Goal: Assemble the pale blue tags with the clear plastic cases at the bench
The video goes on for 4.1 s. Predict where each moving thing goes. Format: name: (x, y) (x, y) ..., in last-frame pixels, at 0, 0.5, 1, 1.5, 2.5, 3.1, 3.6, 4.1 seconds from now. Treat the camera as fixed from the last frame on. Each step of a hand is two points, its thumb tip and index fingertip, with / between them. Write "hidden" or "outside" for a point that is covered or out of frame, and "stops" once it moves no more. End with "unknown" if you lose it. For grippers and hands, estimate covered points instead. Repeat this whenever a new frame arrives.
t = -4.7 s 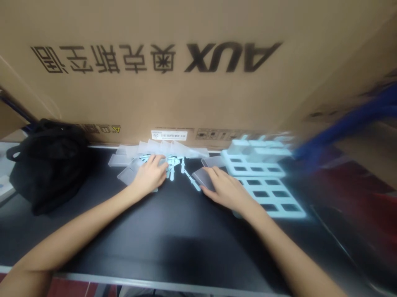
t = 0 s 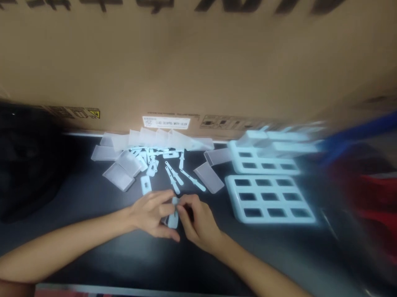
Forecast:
clear plastic case: (166, 219) (167, 212) hidden hidden (171, 204) (228, 178) (272, 159) hidden
pale blue slotted tag: (174, 214) (174, 211) (167, 206) (168, 204) (185, 205) (185, 213) (274, 148) (260, 144)
pale blue stick: (172, 181) (172, 181) (181, 187) (194, 198) (195, 213) hidden hidden hidden
left hand: (180, 242)/(172, 215) (180, 236)/(171, 215) (172, 211)/(178, 200) (178, 222)/(176, 187) (183, 213)/(185, 192) (178, 219)/(167, 212) (185, 214)/(181, 205) (182, 210)/(181, 208)
right hand: (180, 206)/(180, 208) (187, 198)/(175, 186) (181, 198)/(179, 198) (203, 199)/(196, 196) (211, 212)/(198, 216) (168, 210)/(183, 196) (255, 151)/(271, 135) (250, 146)/(273, 133)

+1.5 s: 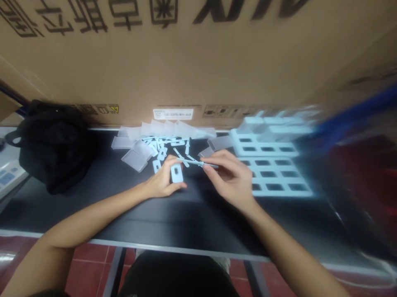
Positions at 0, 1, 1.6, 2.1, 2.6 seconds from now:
clear plastic case: hidden (179, 176) (227, 155) (265, 138) hidden
pale blue slotted tag: (177, 173) (191, 175) (191, 181) (266, 128) (257, 129)
pale blue stick: (197, 163) (198, 172) hidden hidden hidden
left hand: (186, 189)/(183, 161) (189, 184)/(190, 165) (186, 188)/(176, 184) (191, 187)/(188, 181) (188, 185)/(188, 185)
right hand: (205, 165)/(199, 162) (211, 174)/(200, 173) (177, 182)/(189, 171) (250, 132)/(264, 118) (248, 130)/(269, 118)

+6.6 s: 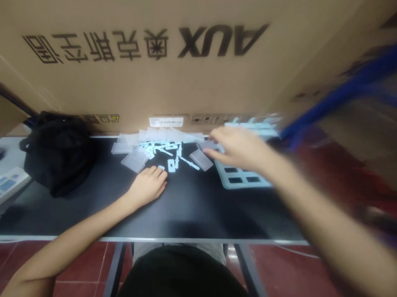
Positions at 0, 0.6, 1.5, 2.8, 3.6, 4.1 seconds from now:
clear plastic case: (202, 159) (208, 161) (194, 178) (189, 177) (174, 178) (174, 183)
pale blue slotted tag: (172, 165) (183, 177) (183, 182) (174, 177) (182, 171) (183, 174)
pale blue stick: (190, 163) (190, 163) (190, 163) (190, 163) (191, 167) (194, 172)
left hand: (165, 182)/(162, 180) (180, 184)/(175, 182) (183, 189)/(179, 183) (180, 185)/(177, 173) (184, 186)/(179, 174) (183, 187)/(185, 177)
right hand: (204, 153)/(210, 142) (202, 164)/(207, 158) (190, 183)/(194, 178) (196, 179)/(185, 166) (204, 168)/(200, 166) (205, 179)/(201, 166)

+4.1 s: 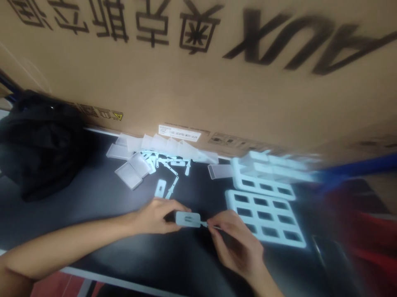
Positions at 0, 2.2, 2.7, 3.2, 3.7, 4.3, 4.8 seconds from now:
pale blue slotted tag: (188, 219) hidden (306, 187) (309, 191) stops
clear plastic case: (220, 172) (220, 172) (220, 172) (220, 172) (213, 171) (216, 185) (215, 189)
pale blue slotted tag: (161, 189) (161, 189) (161, 189) (161, 189) (161, 189) (171, 211) (183, 234)
left hand: (182, 224)/(187, 213) (180, 220)/(182, 217) (180, 220)/(181, 218) (178, 213)/(179, 210) (177, 213)/(180, 212) (174, 209)/(182, 213) (178, 241)/(188, 232)

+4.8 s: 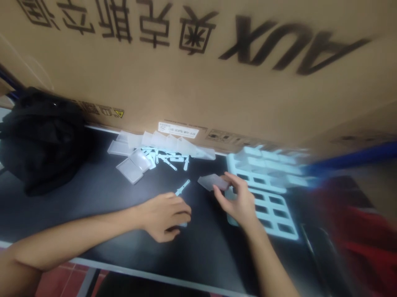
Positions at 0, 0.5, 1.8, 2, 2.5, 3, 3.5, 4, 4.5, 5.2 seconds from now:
clear plastic case: (213, 182) (194, 201) (172, 194) (170, 191) (172, 193) (172, 195) (167, 199) (164, 202) hidden hidden
pale blue slotted tag: (183, 224) (179, 204) (184, 193) (186, 196) (186, 199) (189, 197) (180, 200) (174, 203) (176, 207) (172, 204)
clear plastic case: (205, 153) (205, 153) (205, 153) (205, 153) (206, 167) (215, 163) (224, 155) (217, 160) (221, 164) (221, 164)
left hand: (178, 232)/(188, 223) (183, 214)/(181, 199) (180, 202)/(176, 187) (180, 202)/(174, 184) (176, 197)/(168, 185) (178, 205)/(175, 188) (173, 207)/(178, 198) (171, 210)/(172, 201) (179, 218)/(184, 202) (180, 215)/(180, 208)
right hand: (216, 186)/(224, 173) (205, 205)/(200, 198) (205, 179)/(199, 168) (206, 164)/(202, 149) (208, 170)/(210, 164) (219, 165)/(221, 160) (222, 158)/(230, 154) (214, 163)/(215, 162) (203, 181)/(199, 173) (192, 194)/(184, 188)

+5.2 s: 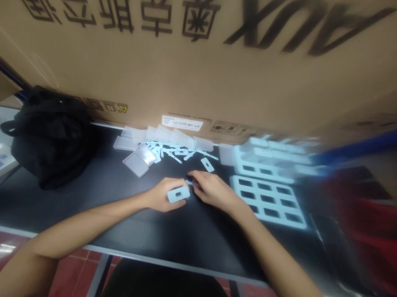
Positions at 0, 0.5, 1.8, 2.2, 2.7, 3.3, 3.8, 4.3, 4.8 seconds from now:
pale blue slotted tag: (179, 194) (179, 193) (296, 168) (288, 167) (292, 175) hidden hidden hidden hidden
pale blue stick: (190, 183) (196, 191) hidden hidden hidden hidden hidden hidden hidden
left hand: (187, 205)/(186, 198) (180, 200)/(184, 196) (185, 199)/(195, 186) (184, 198)/(195, 186) (184, 199)/(194, 190) (184, 200)/(195, 194) (184, 200)/(194, 196) (184, 202)/(193, 199) (178, 182)/(180, 169)
right hand: (197, 185)/(189, 180) (194, 196)/(190, 197) (279, 167)/(301, 162) (287, 170)/(287, 165) (283, 171)/(293, 166) (269, 165)/(270, 159) (252, 165)/(254, 149) (247, 163)/(252, 149) (207, 168)/(208, 163)

